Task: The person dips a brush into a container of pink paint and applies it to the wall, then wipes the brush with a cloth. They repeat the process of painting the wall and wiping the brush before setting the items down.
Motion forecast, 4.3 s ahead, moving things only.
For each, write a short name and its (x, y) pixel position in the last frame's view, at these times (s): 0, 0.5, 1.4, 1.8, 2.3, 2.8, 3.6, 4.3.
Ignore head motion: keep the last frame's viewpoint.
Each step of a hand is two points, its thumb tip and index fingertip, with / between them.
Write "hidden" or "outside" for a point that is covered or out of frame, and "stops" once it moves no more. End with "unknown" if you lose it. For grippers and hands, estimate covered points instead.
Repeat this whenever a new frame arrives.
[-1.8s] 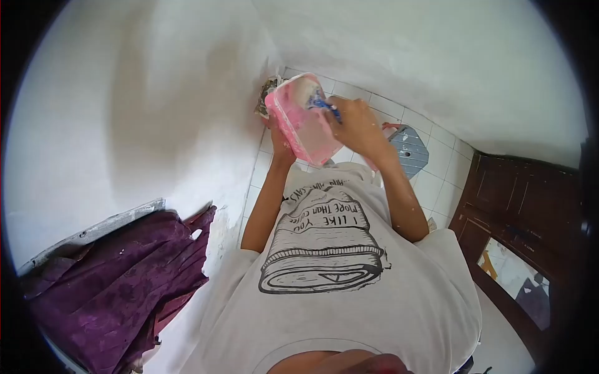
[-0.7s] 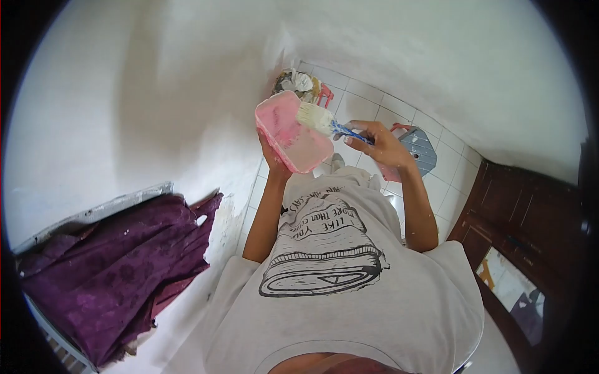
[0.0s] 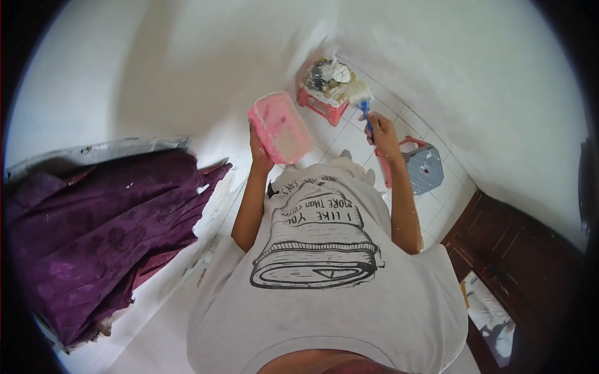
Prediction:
pink plastic paint container: (281, 128) (235, 155) (224, 182) (229, 179) (228, 179) (231, 178) (237, 170) (242, 168)
blue-handled paintbrush: (364, 106) (291, 116) (253, 103) (238, 103) (255, 97) (275, 103) (270, 89) (267, 82)
left hand: (250, 120)/(270, 107) (209, 145)/(232, 134) (200, 171)/(219, 162) (204, 169)/(223, 159) (204, 168)/(222, 158) (208, 165)/(224, 154) (213, 162)/(231, 150) (226, 160)/(239, 151)
right hand: (369, 115)/(360, 123) (295, 122)/(292, 131) (257, 108)/(262, 110) (244, 108)/(250, 112) (259, 103)/(266, 107) (275, 100)/(281, 102) (274, 91)/(281, 97) (272, 86)/(280, 90)

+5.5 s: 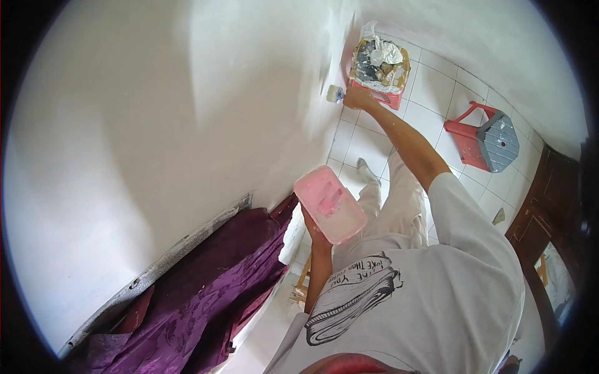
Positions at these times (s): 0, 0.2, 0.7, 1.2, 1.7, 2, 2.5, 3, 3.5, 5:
pink plastic paint container: (330, 205) (331, 204) (328, 205) (327, 208) (313, 223) (308, 231) (308, 233) (312, 220) (315, 208) (327, 170)
blue-handled paintbrush: (339, 95) (313, 90) (335, 91) (326, 111) (286, 153) (310, 142) (324, 136) (307, 118) (308, 123) (335, 80)
left hand: (307, 205)/(315, 184) (308, 202)/(318, 184) (312, 209)/(314, 187) (303, 211)/(312, 190) (287, 223)/(300, 202) (281, 230)/(296, 211) (279, 227)/(296, 211) (283, 215)/(301, 200) (291, 205)/(314, 187) (304, 165)/(327, 149)
right hand: (337, 94)/(344, 97) (326, 95)/(331, 96) (338, 96)/(345, 97) (330, 115)/(336, 116) (298, 161)/(305, 160) (319, 147)/(330, 147) (323, 137)/(331, 138) (318, 124)/(321, 124) (319, 125)/(326, 129) (339, 81)/(341, 85)

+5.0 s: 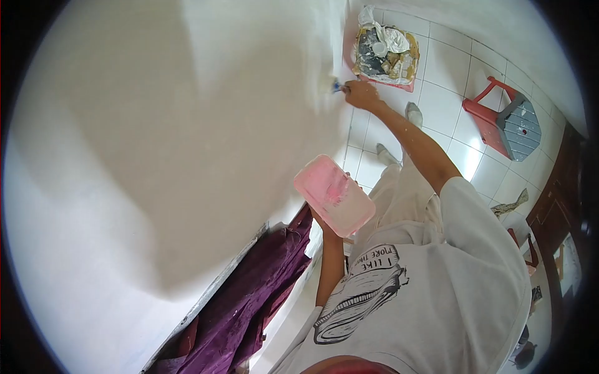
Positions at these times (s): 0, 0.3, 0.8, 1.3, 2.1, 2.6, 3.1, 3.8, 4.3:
pink plastic paint container: (334, 196) (338, 193) (350, 192) (350, 188) (351, 178) (342, 194) (349, 196) (352, 189) (359, 179)
blue-handled paintbrush: (336, 87) (303, 107) (323, 89) (345, 78) (341, 85) (332, 80) (306, 105) (317, 94) (304, 91)
left hand: (311, 195)/(333, 174) (316, 194)/(338, 172) (329, 192)/(347, 171) (331, 189)/(349, 167) (327, 177)/(350, 156) (321, 193)/(341, 174) (324, 196)/(345, 177) (328, 187)/(348, 169) (333, 178)/(356, 159)
right hand: (340, 88)/(344, 90) (321, 108)/(323, 108) (333, 92)/(336, 93) (346, 81)/(353, 82) (355, 87)/(357, 87) (343, 86)/(341, 80) (325, 110)/(317, 99) (332, 100)/(326, 93) (324, 91)/(319, 83)

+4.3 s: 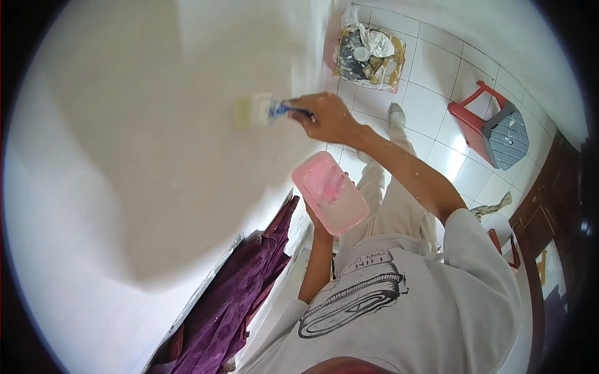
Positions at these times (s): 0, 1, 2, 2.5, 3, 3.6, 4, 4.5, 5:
pink plastic paint container: (330, 194) (321, 181) (322, 178) (320, 173) (322, 178) (329, 172) (328, 172) (321, 177) (324, 172)
blue-handled paintbrush: (273, 110) (323, 79) (283, 76) (328, 62) (287, 60) (271, 62) (311, 57) (321, 59) (281, 71)
left hand: (304, 193)/(328, 172) (300, 176)/(323, 156) (299, 171)/(324, 154) (294, 166)/(320, 149) (296, 171)/(321, 154) (303, 166)/(326, 150) (299, 166)/(324, 150) stops
right hand: (294, 110)/(289, 101) (323, 82)/(323, 79) (303, 76)/(307, 74) (342, 69)/(338, 63) (321, 68)/(288, 55) (313, 69)/(277, 58) (337, 71)/(315, 59) (338, 70)/(317, 59) (316, 81)/(285, 71)

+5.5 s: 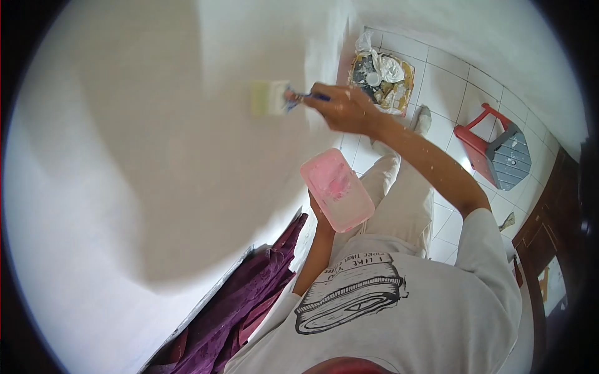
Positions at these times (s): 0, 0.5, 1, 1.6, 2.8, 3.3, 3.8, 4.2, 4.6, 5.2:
blue-handled paintbrush: (286, 97) (321, 83) (341, 87) (335, 85) (313, 87) (335, 96) (304, 82) (294, 74) (329, 68) (318, 69)
left hand: (311, 187)/(333, 169) (309, 188)/(331, 172) (309, 190)/(333, 173) (314, 190)/(336, 173) (303, 187)/(325, 166) (301, 180)/(320, 162) (305, 178)/(328, 160) (307, 180)/(331, 163) (313, 183)/(336, 166) (318, 179)/(342, 161)
right hand: (325, 106)/(294, 97) (347, 95)/(327, 83) (349, 93)/(330, 84) (342, 95)/(326, 85) (339, 96)/(321, 89) (344, 101)/(330, 95) (333, 94)/(307, 85) (329, 83)/(299, 71) (351, 82)/(328, 69) (339, 83)/(315, 71)

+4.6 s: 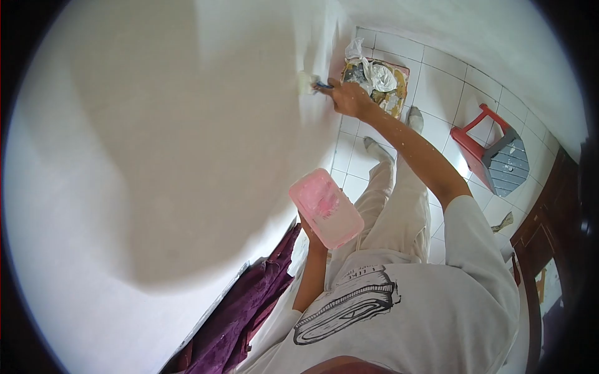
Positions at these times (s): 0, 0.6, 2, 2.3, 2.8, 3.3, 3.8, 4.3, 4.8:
pink plastic paint container: (327, 209) (333, 208) (306, 212) (312, 210) (305, 209) (331, 193) (344, 156) (359, 143) (408, 149)
blue-handled paintbrush: (315, 85) (302, 90) (362, 333) (334, 297) (356, 285) (374, 260) (401, 242) (464, 248) (454, 223)
left hand: (301, 207)/(324, 187) (305, 204)/(329, 183) (252, 240)/(253, 179) (282, 247)/(264, 175) (245, 240)/(252, 165) (261, 224)/(259, 144) (255, 190)/(280, 111) (274, 167)/(302, 96) (322, 167)/(359, 89)
right hand: (339, 99)/(314, 86) (325, 103)/(299, 93) (404, 354)/(395, 343) (379, 324)/(366, 300) (398, 312)/(386, 287) (421, 282)/(419, 260) (443, 258)/(431, 232) (492, 274)/(487, 248) (489, 238)/(485, 219)

